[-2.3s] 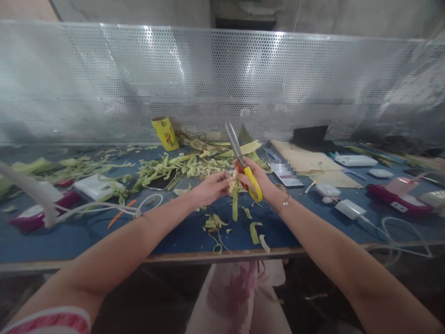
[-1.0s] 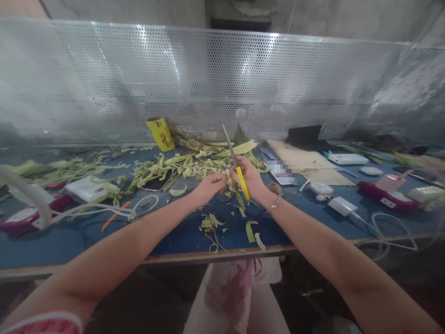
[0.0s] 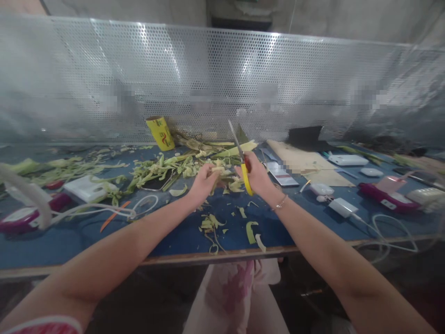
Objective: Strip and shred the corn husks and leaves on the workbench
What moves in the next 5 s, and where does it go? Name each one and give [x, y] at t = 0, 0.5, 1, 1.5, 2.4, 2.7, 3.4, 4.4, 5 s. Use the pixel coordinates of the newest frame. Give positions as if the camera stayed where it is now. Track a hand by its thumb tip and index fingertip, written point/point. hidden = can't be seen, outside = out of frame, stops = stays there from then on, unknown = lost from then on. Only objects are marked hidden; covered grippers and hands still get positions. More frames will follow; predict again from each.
yellow and red handled scissors: [243, 164] [235, 176] [235, 175] [235, 176] [238, 178] [244, 172] [242, 171] [239, 178] [240, 178]
small pale corn husk bundle: [220, 173] [202, 163] [207, 164] [208, 166] [211, 166] [213, 168] [207, 172] stops
left hand: [222, 170]/[217, 170] [207, 164]/[201, 163] [213, 166]/[207, 165] [214, 168]/[209, 166] [216, 170]/[212, 170] [217, 170]/[212, 169] [207, 164]/[206, 167] [206, 170]/[213, 173] [209, 170]/[209, 172]
right hand: [235, 167]/[239, 159] [232, 180]/[235, 170] [231, 182]/[234, 171] [231, 181]/[233, 171] [240, 179]/[239, 177] [238, 173]/[242, 171] [237, 175]/[240, 168] [235, 182]/[233, 174] [240, 179]/[236, 173]

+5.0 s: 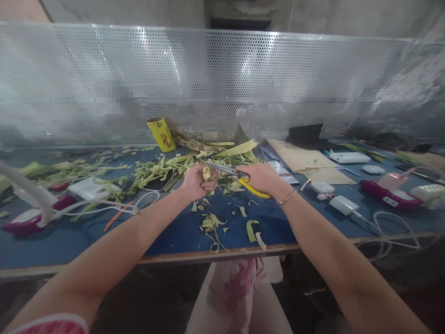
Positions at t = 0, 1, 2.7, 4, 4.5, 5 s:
yellow and red handled scissors: [240, 177] [242, 177] [246, 169] [236, 178] stops
small pale corn husk bundle: [207, 173] [202, 168] [204, 168] [202, 161] [209, 166] [212, 168]
left hand: [209, 169]/[210, 172] [200, 165]/[201, 164] [204, 168]/[204, 163] [210, 166]/[203, 162] [218, 171]/[210, 166] [220, 174]/[213, 167]
right hand: [240, 179]/[237, 173] [237, 175]/[233, 186] [235, 169]/[248, 175] [229, 185]/[232, 184] [224, 186]/[232, 183] [225, 182]/[232, 183]

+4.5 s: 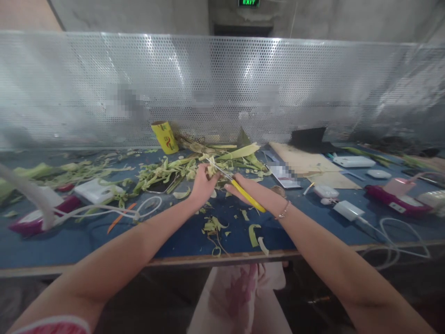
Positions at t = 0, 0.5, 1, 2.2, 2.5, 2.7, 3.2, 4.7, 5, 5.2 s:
yellow and red handled scissors: [236, 185] [238, 184] [244, 178] [252, 173] [249, 178] [248, 177] hidden [239, 193] stops
small pale corn husk bundle: [211, 169] [214, 171] [212, 171] [204, 171] [204, 171] [204, 171] [209, 171] [226, 177] stops
left hand: [221, 174]/[213, 168] [222, 177]/[215, 170] [222, 173]/[215, 168] [209, 165]/[205, 166] [208, 164]/[203, 168] [208, 164]/[202, 168] [213, 164]/[207, 168] [230, 179]/[225, 178] stops
right hand: [227, 189]/[234, 186] [227, 185]/[235, 186] [233, 177]/[242, 182] [243, 173]/[249, 178] [239, 181]/[245, 181] [239, 181]/[245, 181] unknown

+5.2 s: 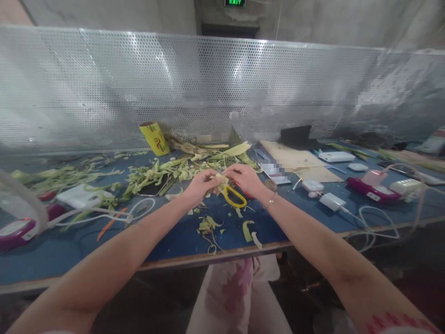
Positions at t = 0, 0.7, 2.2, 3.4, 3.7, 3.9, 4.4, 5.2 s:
left hand: [223, 180]/[219, 179] [222, 178]/[217, 178] [227, 186]/[227, 185] [219, 184]/[218, 187] [220, 184]/[218, 185] [220, 185]/[221, 184] [228, 187]/[223, 187] [225, 184]/[221, 184]
right hand: [225, 173]/[223, 175] [226, 169]/[226, 173] [227, 180]/[235, 186] [223, 180]/[227, 187] [222, 180]/[231, 187] [225, 181]/[235, 186] [227, 179]/[232, 186] [227, 176]/[236, 183]

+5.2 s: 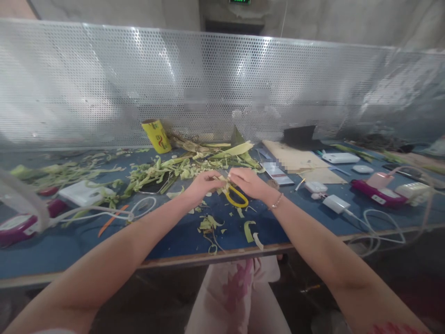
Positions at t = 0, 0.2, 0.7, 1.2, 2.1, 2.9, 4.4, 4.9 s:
small pale corn husk bundle: [224, 181] [224, 181] [223, 184] [225, 182] [227, 176] [226, 169] [228, 171] [225, 177]
left hand: [227, 183]/[223, 183] [227, 184]/[222, 184] [226, 185]/[220, 186] [226, 177]/[223, 183] [227, 178]/[216, 186] [228, 181]/[227, 184] [224, 176]/[219, 174] [225, 182]/[229, 168]
right hand: [230, 175]/[238, 183] [228, 179]/[236, 185] [227, 183]/[233, 188] [230, 177]/[236, 182] [234, 172]/[242, 177] [233, 168]/[235, 176] [223, 179]/[224, 179] [223, 188]/[223, 188]

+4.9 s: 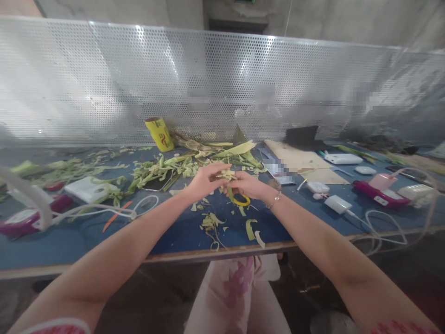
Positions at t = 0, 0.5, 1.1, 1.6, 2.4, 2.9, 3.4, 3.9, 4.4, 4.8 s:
small pale corn husk bundle: [227, 175] [226, 176] [224, 174] [223, 174] [235, 163] [234, 158] [230, 158] [230, 161] [233, 159] [234, 160]
narrow green husk strip: hidden hidden hidden hidden hidden hidden [214, 168] [221, 171] [222, 173] [226, 174]
left hand: [227, 180]/[231, 167] [228, 179]/[229, 169] [228, 178]/[229, 170] [226, 176]/[227, 168] [182, 170]/[185, 164] unknown
right hand: [225, 187]/[225, 186] [224, 186]/[224, 186] [223, 187]/[225, 187] [221, 186]/[221, 186] [230, 168]/[239, 172] [233, 168]/[233, 166] [229, 170]/[231, 169] [226, 172]/[230, 173] [229, 168]/[227, 163] [231, 166]/[230, 165]

